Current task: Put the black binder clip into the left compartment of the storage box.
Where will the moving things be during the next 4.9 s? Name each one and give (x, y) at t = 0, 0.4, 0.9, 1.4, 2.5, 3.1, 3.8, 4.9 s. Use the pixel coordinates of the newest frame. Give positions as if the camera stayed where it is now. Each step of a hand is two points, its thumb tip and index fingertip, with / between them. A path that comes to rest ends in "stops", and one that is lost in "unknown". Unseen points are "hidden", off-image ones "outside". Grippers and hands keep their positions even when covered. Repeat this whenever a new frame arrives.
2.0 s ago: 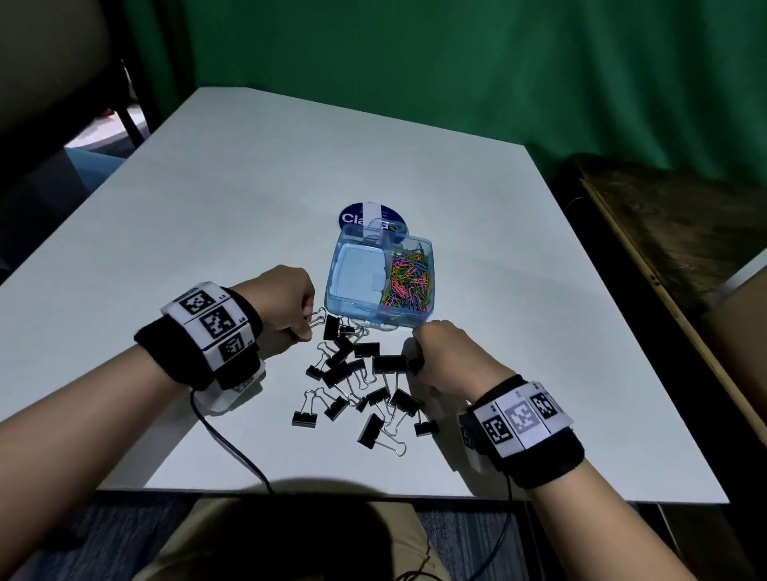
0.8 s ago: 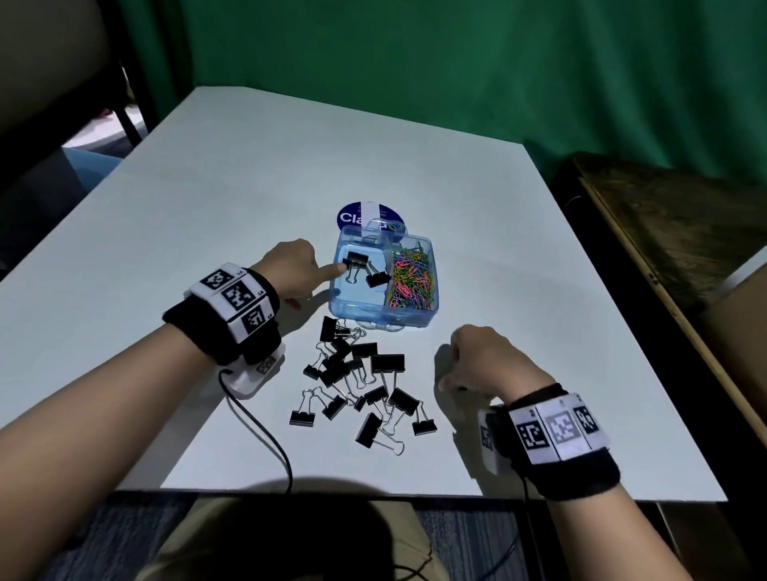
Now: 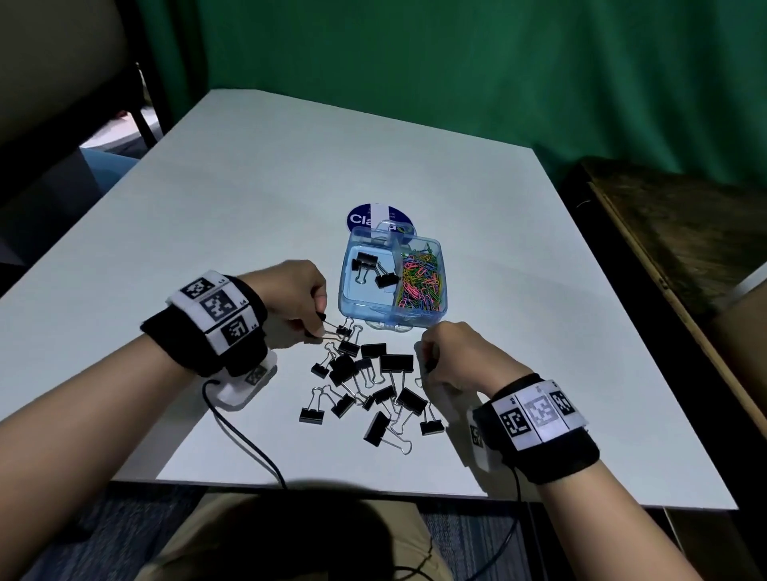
black binder clip: (321, 319) (361, 273) (354, 268) (354, 268) hidden hidden hidden hidden
black binder clip: (425, 357) (422, 345) (386, 279) (386, 279) (386, 279) (386, 279) (386, 279) hidden
black binder clip: (348, 349) (348, 349) (348, 349) (332, 345) hidden hidden hidden hidden
large black binder clip: (397, 364) (397, 364) (396, 361) (393, 357) (361, 271) (361, 271) hidden hidden
small black binder clip: (344, 331) (344, 331) hidden hidden (336, 323) (330, 323) (355, 296) hidden
black binder clip: (374, 351) (374, 351) (374, 351) (374, 351) (364, 353) (402, 333) hidden hidden
black binder clip: (342, 362) (342, 362) (342, 362) (342, 362) (342, 362) (342, 362) (342, 362) (326, 349)
left hand: (319, 335)/(319, 314) (359, 271)/(339, 247) (364, 333)/(333, 320) (349, 340)/(334, 321) (330, 325)/(331, 320) (316, 328)/(346, 324) (347, 290)/(348, 278) (337, 349)/(331, 341)
right hand: (438, 372)/(426, 367) (440, 362)/(427, 361) (382, 349)/(404, 330) (403, 360)/(405, 348) (389, 354)/(351, 353) (400, 349)/(398, 342) (427, 419)/(429, 385) (394, 346)/(400, 332)

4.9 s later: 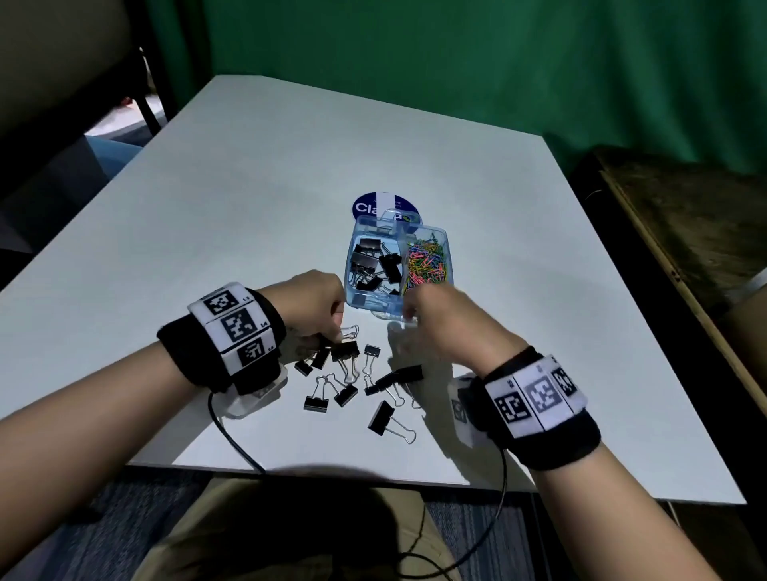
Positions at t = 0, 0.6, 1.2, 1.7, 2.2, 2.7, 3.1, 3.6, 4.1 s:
black binder clip: (409, 374) (400, 352) hidden hidden hidden hidden hidden hidden hidden
black binder clip: (344, 351) (344, 351) (344, 345) (358, 251) hidden hidden hidden hidden hidden
small black binder clip: (372, 351) (372, 351) (372, 351) (384, 344) (415, 251) hidden hidden hidden hidden
black binder clip: (320, 357) (320, 357) (320, 357) (320, 357) (320, 357) (310, 366) (368, 262) hidden hidden
black binder clip: (387, 381) (387, 381) (387, 381) (387, 381) (387, 381) (382, 386) (386, 381) (388, 321) hidden
small black binder clip: (303, 367) (303, 367) (303, 367) (303, 367) (303, 367) (303, 367) (303, 367) (303, 367) (287, 376)
small black binder clip: (372, 389) (372, 389) (372, 389) (372, 389) (372, 389) (372, 389) (372, 389) (372, 389) (370, 371)
left hand: (342, 338)/(335, 330) (348, 338)/(341, 316) (335, 368)/(356, 348) (362, 280)/(356, 264) (330, 326)/(328, 303) (333, 360)/(343, 340) (369, 281)/(368, 268) (329, 318)/(311, 300) (302, 372)/(307, 350)
right hand: (399, 336)/(406, 322) (406, 354)/(411, 347) (384, 357)/(366, 347) (402, 350)/(397, 358) (402, 259)/(403, 241) (383, 392)/(391, 374) (380, 379)/(392, 364) (385, 330)/(388, 326) (380, 365)/(378, 357)

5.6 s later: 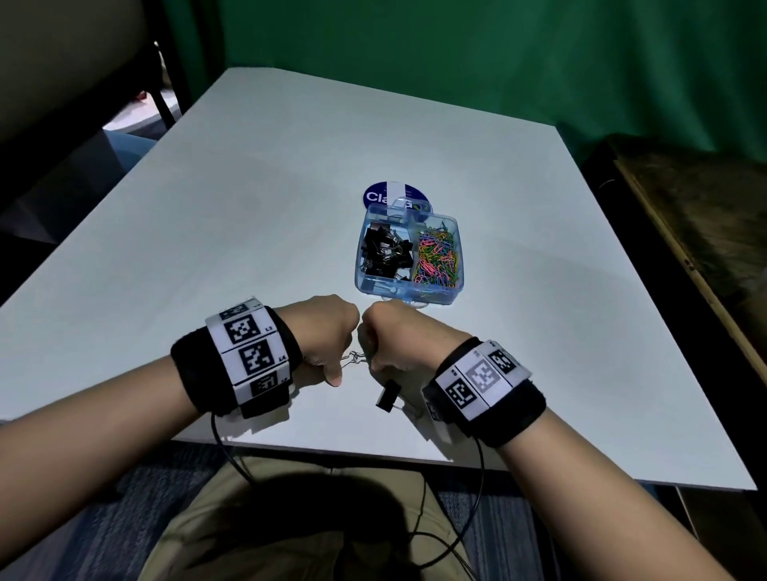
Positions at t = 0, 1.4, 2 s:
black binder clip: (369, 358) (416, 227) hidden
large black binder clip: (388, 395) (388, 395) (398, 351)
left hand: (338, 381)/(335, 354) (377, 244)/(358, 219) (367, 258)/(363, 230)
right hand: (378, 357)/(372, 347) (412, 226)/(415, 216) (408, 349)/(400, 342)

